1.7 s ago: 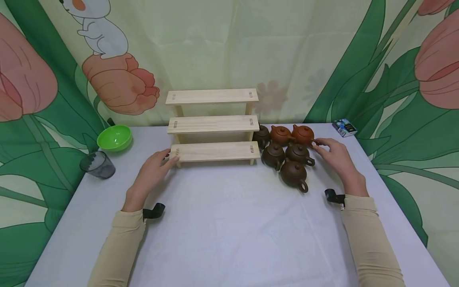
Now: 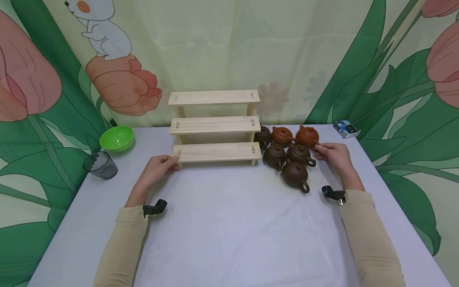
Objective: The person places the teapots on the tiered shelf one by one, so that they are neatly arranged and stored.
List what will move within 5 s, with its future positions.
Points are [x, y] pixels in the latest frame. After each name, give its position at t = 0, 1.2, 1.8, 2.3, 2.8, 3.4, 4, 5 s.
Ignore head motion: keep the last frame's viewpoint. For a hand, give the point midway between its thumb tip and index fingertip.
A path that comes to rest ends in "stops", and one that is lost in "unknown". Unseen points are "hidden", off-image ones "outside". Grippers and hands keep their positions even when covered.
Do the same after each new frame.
large reddish-brown clay teapot: [307, 136] [301, 111] [280, 103] [254, 97] [235, 89] [212, 84] [189, 90] [188, 89]
right hand: [320, 145] [320, 119] [300, 109] [273, 102] [252, 95] [227, 90] [199, 95] [205, 98]

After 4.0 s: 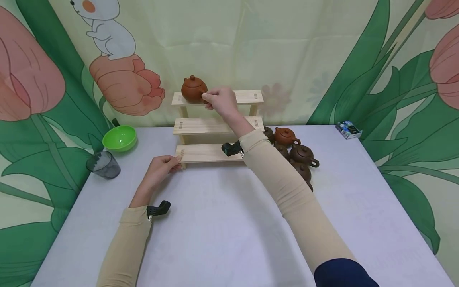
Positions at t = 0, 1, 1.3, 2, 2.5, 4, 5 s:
small reddish-brown clay teapot: [285, 136] [285, 136] [285, 136] [285, 136] [285, 136] [284, 135] [289, 118]
right hand: [204, 95] [209, 98] [222, 103] [258, 114] [285, 125] [299, 140] [303, 119]

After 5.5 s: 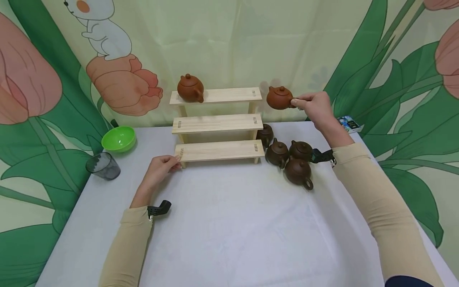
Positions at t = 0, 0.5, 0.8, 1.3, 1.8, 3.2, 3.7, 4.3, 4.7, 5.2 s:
small reddish-brown clay teapot: [279, 98] [259, 85] [245, 82] [225, 83] [218, 86] stops
right hand: [295, 100] [274, 86] [258, 84] [235, 87] [226, 90] [253, 94] [274, 103] [294, 119] [305, 133] [313, 148]

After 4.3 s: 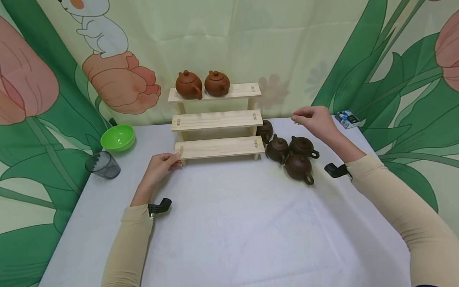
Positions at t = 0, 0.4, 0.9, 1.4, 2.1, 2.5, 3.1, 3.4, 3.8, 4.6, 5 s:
flat dark brown clay teapot: [302, 147] [302, 147] [302, 147] [302, 147] [302, 146] [302, 146] [305, 131] [302, 125] [284, 117] [235, 118] [217, 118]
right hand: [295, 115] [306, 129] [315, 145] [317, 153] [315, 155] [317, 153] [322, 136] [320, 129] [302, 120] [249, 123] [228, 125]

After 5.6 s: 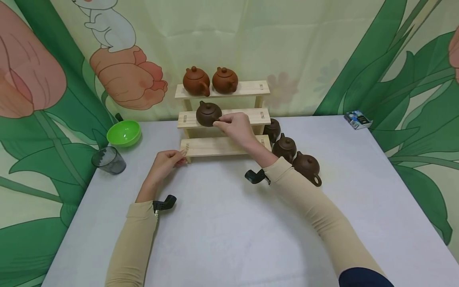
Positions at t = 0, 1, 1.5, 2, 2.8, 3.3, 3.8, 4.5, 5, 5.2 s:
tall dark brown clay teapot: [285, 147] [285, 147] [285, 147] [285, 147] [285, 147] [286, 148] [285, 146] [285, 144] [285, 139] [285, 136]
right hand: [217, 125] [234, 120] [264, 122] [292, 129] [301, 152] [296, 154] [296, 154] [296, 151] [299, 146] [299, 143]

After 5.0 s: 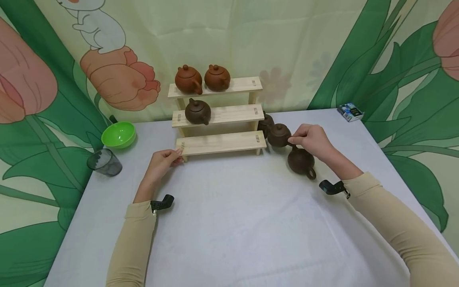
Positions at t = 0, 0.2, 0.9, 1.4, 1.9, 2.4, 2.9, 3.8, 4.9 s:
tall dark brown clay teapot: [278, 135] [278, 132] [265, 120] [239, 113] [229, 109] [225, 107] stops
right hand: [293, 141] [292, 138] [280, 126] [253, 118] [241, 113] [236, 110] [241, 110] [270, 120] [269, 133]

